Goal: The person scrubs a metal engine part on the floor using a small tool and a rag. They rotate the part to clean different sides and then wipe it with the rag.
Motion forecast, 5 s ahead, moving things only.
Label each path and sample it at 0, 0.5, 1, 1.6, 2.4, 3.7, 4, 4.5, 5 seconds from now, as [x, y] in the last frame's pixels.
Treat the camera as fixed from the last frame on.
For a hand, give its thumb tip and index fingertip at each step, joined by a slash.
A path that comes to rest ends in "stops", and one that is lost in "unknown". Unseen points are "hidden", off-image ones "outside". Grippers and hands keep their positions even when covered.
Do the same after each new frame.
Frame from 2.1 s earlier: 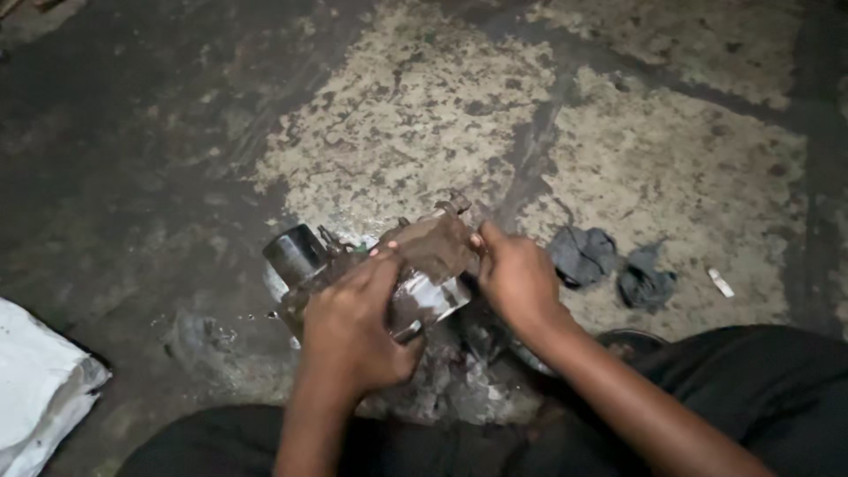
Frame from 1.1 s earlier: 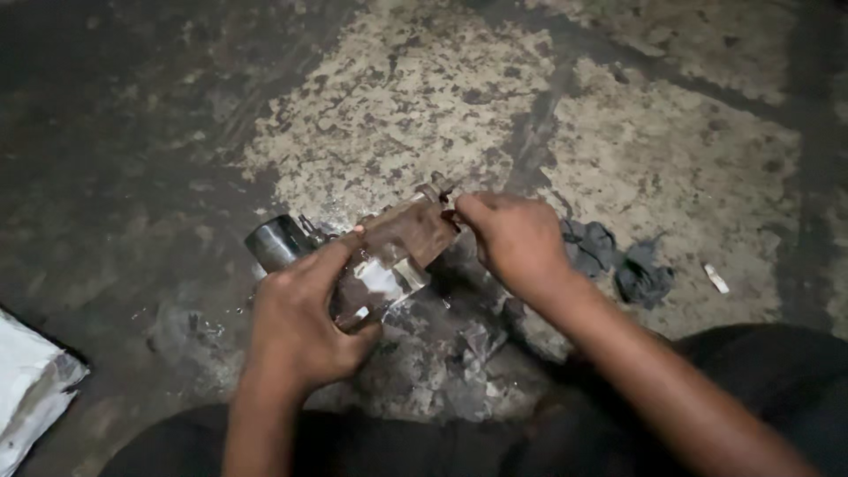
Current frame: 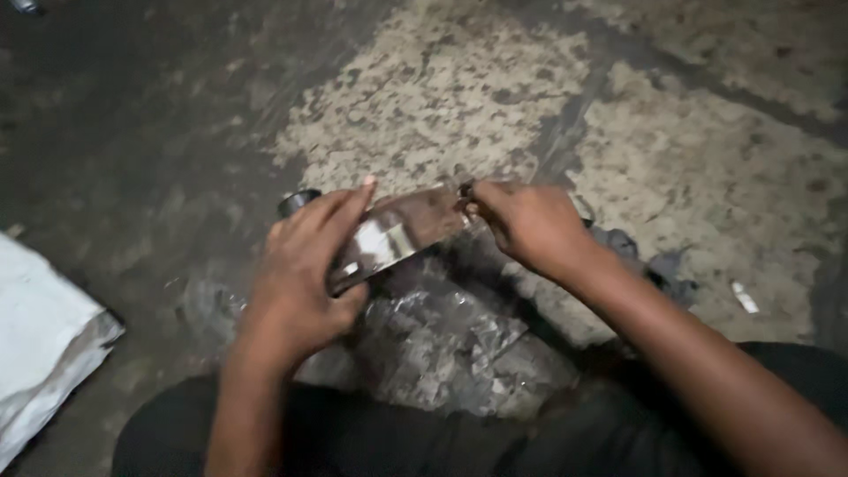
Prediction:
metal engine casing: [378, 241] [387, 234] [393, 225] [384, 251] [379, 264] [383, 261] [378, 267] [373, 257] [379, 259]
small thin scraping tool: [472, 196] [473, 183] [518, 146] [496, 178] [456, 230] hidden [462, 286] [480, 219] [480, 227]
left hand: [360, 295]/[364, 190] [435, 191]/[389, 172] [457, 158]/[403, 146] [411, 223]/[374, 211] [391, 282]/[363, 241] stops
right hand: [482, 209]/[483, 200] [479, 193]/[488, 177] [522, 153]/[527, 146] [500, 183]/[504, 177] [468, 246]/[475, 237] [486, 246]/[487, 241] [463, 297]/[470, 281] [489, 231]/[505, 233] [496, 235]/[499, 225]

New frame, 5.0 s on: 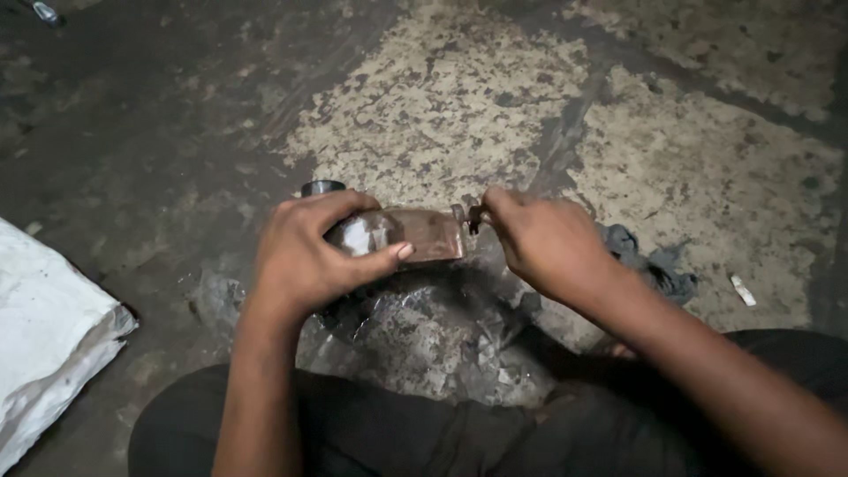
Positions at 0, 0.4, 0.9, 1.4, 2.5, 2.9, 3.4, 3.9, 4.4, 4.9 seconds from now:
small thin scraping tool: [481, 212] [468, 234] [466, 224] [462, 233] [469, 220] [472, 224] [486, 194] [471, 212] [473, 228] [473, 230]
left hand: [396, 254]/[372, 218] [404, 259]/[377, 216] [404, 264]/[378, 218] [404, 259]/[378, 219] [406, 265]/[378, 220] [433, 265]/[392, 218] [413, 260]/[384, 221] [408, 259]/[377, 214] [413, 255]/[381, 216] [415, 260]/[385, 222]
right hand: [495, 219]/[498, 210] [479, 250]/[477, 231] [481, 238]/[477, 216] [471, 251]/[472, 230] [486, 229]/[473, 231] [487, 239]/[486, 237] [495, 196]/[499, 197] [498, 213]/[501, 208] [490, 235]/[487, 242] [491, 220]/[480, 221]

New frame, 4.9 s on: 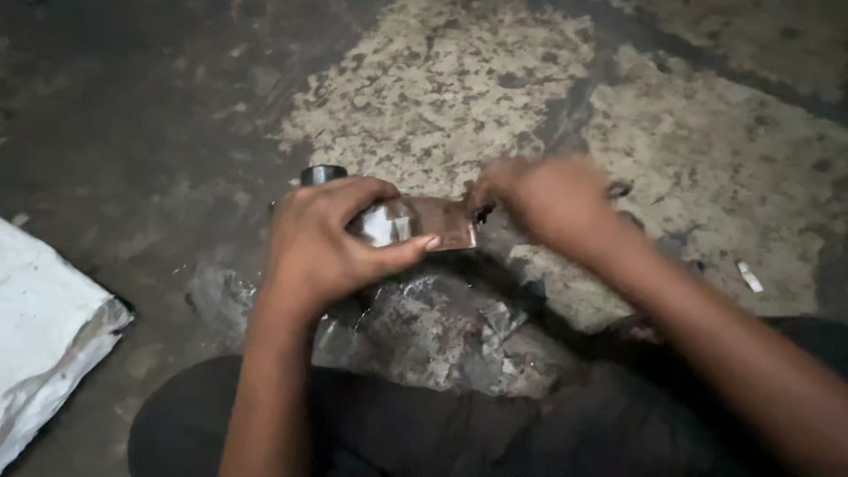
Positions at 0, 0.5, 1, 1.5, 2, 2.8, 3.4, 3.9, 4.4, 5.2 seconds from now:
small thin scraping tool: [483, 216] [482, 218] [485, 213] [490, 218] [490, 225] [534, 192] [496, 220] [503, 233] [499, 240] [490, 232]
left hand: [427, 249]/[394, 209] [440, 245]/[403, 202] [456, 244]/[410, 219] [459, 240]/[414, 210] [458, 233]/[417, 207] [450, 240]/[414, 200] [463, 253]/[423, 210] [466, 260]/[418, 219] [437, 242]/[408, 203] [393, 234]/[369, 186]
right hand: [502, 206]/[490, 208] [509, 233]/[503, 224] [506, 230]/[502, 218] [511, 232]/[509, 223] [509, 235]/[500, 222] [540, 200]/[546, 193] [527, 244]/[516, 234] [542, 243]/[522, 228] [511, 246]/[499, 236] [502, 240]/[495, 237]

